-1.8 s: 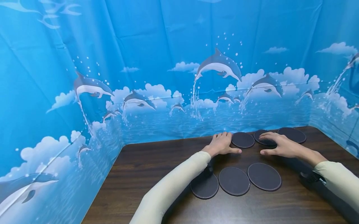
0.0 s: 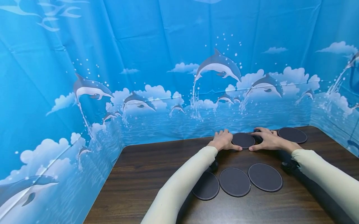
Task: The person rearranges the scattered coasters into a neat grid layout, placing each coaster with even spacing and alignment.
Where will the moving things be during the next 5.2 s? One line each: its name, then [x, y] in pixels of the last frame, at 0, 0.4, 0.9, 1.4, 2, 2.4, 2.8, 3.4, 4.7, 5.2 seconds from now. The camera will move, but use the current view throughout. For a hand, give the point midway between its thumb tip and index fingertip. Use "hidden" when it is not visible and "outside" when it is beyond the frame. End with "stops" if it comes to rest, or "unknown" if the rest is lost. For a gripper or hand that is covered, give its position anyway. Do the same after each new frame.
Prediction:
round dark gray coaster: [243, 141] [243, 141] [243, 141] [244, 141] [240, 141] [236, 144] [233, 145] [226, 151] [220, 177] [212, 198]
left hand: [232, 145] [232, 146] [233, 146] [233, 146] [228, 143] [225, 145] [221, 147] [215, 155] [206, 178] [197, 199]
right hand: [246, 141] [245, 140] [245, 141] [247, 141] [243, 140] [239, 143] [237, 143] [231, 149] [228, 173] [224, 196]

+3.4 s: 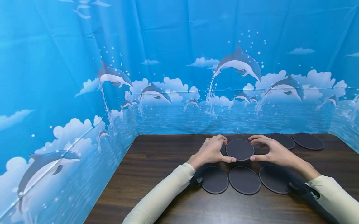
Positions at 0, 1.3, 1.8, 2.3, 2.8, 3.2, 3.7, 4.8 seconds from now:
round dark gray coaster: [240, 149] [232, 173] [224, 192] [219, 204] [219, 211] [223, 217] [223, 218] [220, 216]
left hand: [227, 152] [218, 174] [207, 192] [201, 204] [200, 213] [202, 216] [203, 217] [200, 212]
right hand: [245, 148] [240, 171] [235, 191] [229, 205] [230, 213] [229, 217] [227, 217] [225, 214]

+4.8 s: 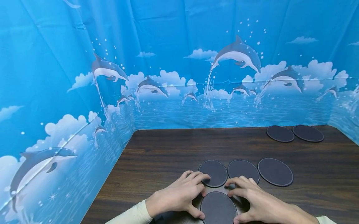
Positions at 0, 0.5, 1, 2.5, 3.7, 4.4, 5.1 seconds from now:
left hand: [199, 207] [199, 204] [199, 202] [207, 165] [247, 129] [265, 130] [266, 138]
right hand: [224, 208] [223, 205] [222, 203] [233, 176] [279, 142] [281, 136] [288, 135]

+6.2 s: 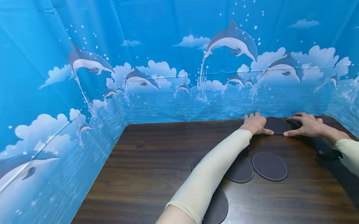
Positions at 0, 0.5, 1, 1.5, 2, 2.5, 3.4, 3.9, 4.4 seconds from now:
round dark gray coaster: [277, 126] [278, 126] [279, 125] [279, 119] [263, 122] [254, 130] [246, 147] [246, 171] [244, 193]
left hand: [264, 130] [265, 131] [266, 130] [264, 123] [249, 126] [240, 133] [229, 150] [229, 172] [226, 197]
right hand: [283, 126] [282, 127] [283, 126] [283, 119] [268, 122] [259, 130] [251, 148] [251, 170] [248, 191]

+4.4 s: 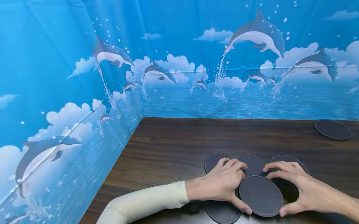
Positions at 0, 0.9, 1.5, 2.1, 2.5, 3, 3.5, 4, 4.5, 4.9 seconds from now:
round dark gray coaster: [261, 196] [265, 208] stops
left hand: [241, 198] [244, 209] [243, 209] [245, 198] [262, 172] [286, 146] [290, 134] [293, 134] [298, 135] [303, 135]
right hand: [266, 194] [271, 207] [271, 207] [273, 198] [285, 179] [307, 163] [314, 162] [320, 158] [331, 156] [344, 153]

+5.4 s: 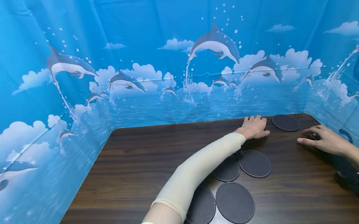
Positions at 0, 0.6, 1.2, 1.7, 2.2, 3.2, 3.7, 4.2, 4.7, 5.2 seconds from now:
round dark gray coaster: [286, 123] [286, 123] [286, 123] [286, 123] [287, 124] [285, 126] [283, 121] [279, 118] [277, 121] [269, 124]
left hand: [264, 127] [264, 124] [267, 125] [269, 128] [270, 129] [271, 129] [268, 127] [263, 125] [262, 128] [254, 130]
right hand: [297, 135] [298, 130] [297, 130] [294, 127] [290, 126] [288, 127] [288, 123] [283, 121] [281, 125] [273, 127]

